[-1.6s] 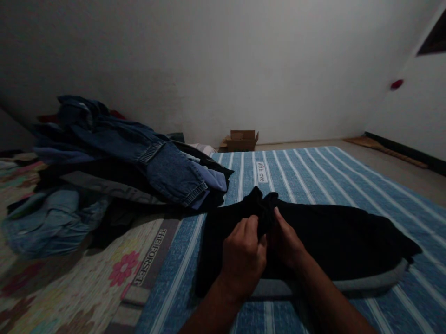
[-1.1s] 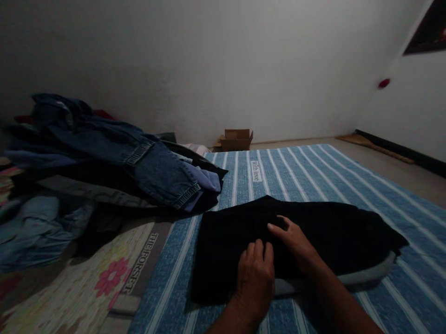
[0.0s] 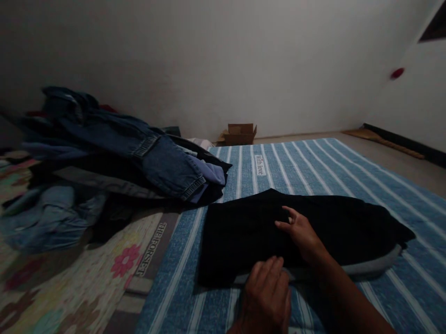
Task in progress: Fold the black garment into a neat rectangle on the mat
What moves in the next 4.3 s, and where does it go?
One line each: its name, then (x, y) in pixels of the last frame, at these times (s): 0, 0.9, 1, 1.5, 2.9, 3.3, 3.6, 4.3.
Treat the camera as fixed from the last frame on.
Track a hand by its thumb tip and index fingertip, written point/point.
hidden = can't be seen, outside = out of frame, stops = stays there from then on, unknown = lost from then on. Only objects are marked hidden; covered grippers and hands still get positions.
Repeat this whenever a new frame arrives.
black trousers with gray stripe: (301, 238) (300, 240) (300, 240) (298, 236) (298, 235) (296, 236) (292, 236) (286, 228)
left hand: (286, 291)/(291, 277) (252, 282)/(241, 286) (248, 282)/(239, 292) (240, 290)/(234, 283) (253, 263)/(249, 241) (253, 265)/(255, 249) (254, 263)/(258, 247) (245, 260)/(253, 244)
right hand: (274, 222)/(278, 207) (276, 220)/(283, 202) (277, 223)/(284, 206) (279, 228)/(284, 209) (285, 229)/(290, 211) (292, 229)/(295, 212) (258, 239)/(247, 231) (256, 247)/(257, 219)

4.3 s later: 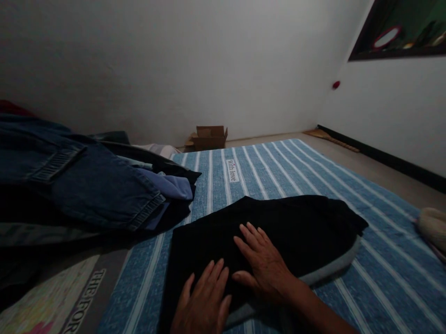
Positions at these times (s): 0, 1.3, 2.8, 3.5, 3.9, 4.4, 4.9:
left hand: (222, 297)/(231, 272) (223, 259)/(209, 234) (275, 254)/(269, 228) (288, 264)/(273, 233) (285, 262)/(273, 233) unknown
right hand: (234, 277)/(234, 239) (235, 283)/(235, 241) (317, 247)/(310, 247) (312, 250)/(307, 252) (311, 248)/(307, 256) (332, 252)/(325, 256) (312, 248)/(307, 251)

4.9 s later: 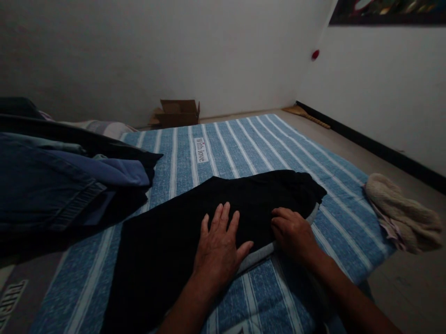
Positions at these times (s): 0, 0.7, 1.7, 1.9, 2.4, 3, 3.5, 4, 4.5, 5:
black trousers with gray stripe: (222, 234) (220, 234) (217, 229) (219, 230) (223, 233) (231, 235) (199, 252) (191, 257) (247, 219) (244, 223)
right hand: (275, 224)/(271, 227) (291, 227)/(285, 231) (294, 213)/(289, 211) (317, 202)/(330, 195) (310, 199)/(307, 202) (310, 196)/(310, 194) (226, 227)/(235, 195) (210, 239)/(223, 209) (315, 190)/(314, 177) (317, 197)/(312, 189)

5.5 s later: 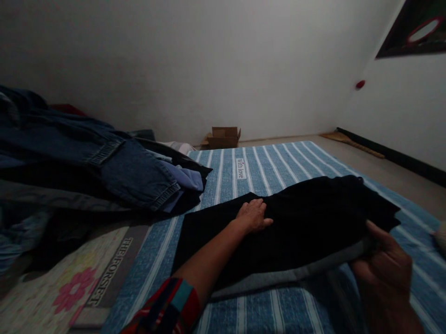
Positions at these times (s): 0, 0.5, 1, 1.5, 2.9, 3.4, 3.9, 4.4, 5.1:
black trousers with gray stripe: (284, 237) (267, 234) (248, 235) (234, 245) (231, 240) (234, 242) (235, 241) (233, 241) (231, 245)
left hand: (272, 222)/(267, 208) (271, 228)/(268, 212) (267, 232)/(269, 219) (198, 206)/(200, 220) (195, 228)/(196, 209) (218, 231)/(221, 223) (218, 233)/(219, 224) (245, 236)/(251, 228) (262, 264)/(271, 249)
right hand: (364, 219)/(359, 209) (306, 212)/(311, 198) (262, 211)/(270, 201) (215, 260)/(211, 246) (210, 279)/(204, 260) (263, 277)/(250, 264) (282, 276)/(276, 282) (283, 275)/(278, 285) (269, 201)/(263, 198)

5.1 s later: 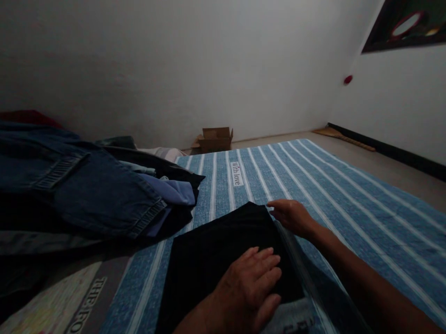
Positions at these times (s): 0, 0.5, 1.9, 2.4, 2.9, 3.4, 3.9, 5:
left hand: (277, 303)/(285, 278) (276, 303)/(277, 261) (276, 290)/(257, 238) unknown
right hand: (273, 212)/(267, 209) (266, 210)/(266, 215) (261, 219)/(259, 222) (243, 255)/(241, 239) (215, 306)/(220, 252) (208, 333)/(208, 272) stops

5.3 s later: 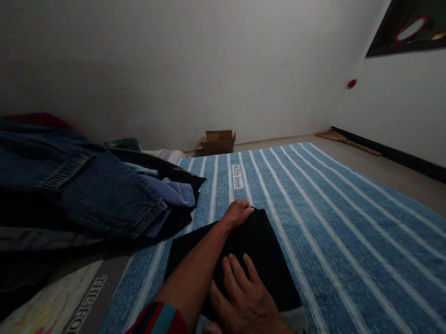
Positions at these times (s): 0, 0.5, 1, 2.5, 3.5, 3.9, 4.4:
left hand: (253, 209)/(249, 216) (253, 209)/(250, 215) (253, 209)/(250, 216) (253, 209)/(250, 215) (252, 209)/(250, 215) (247, 208)/(246, 212) (212, 263)/(223, 250)

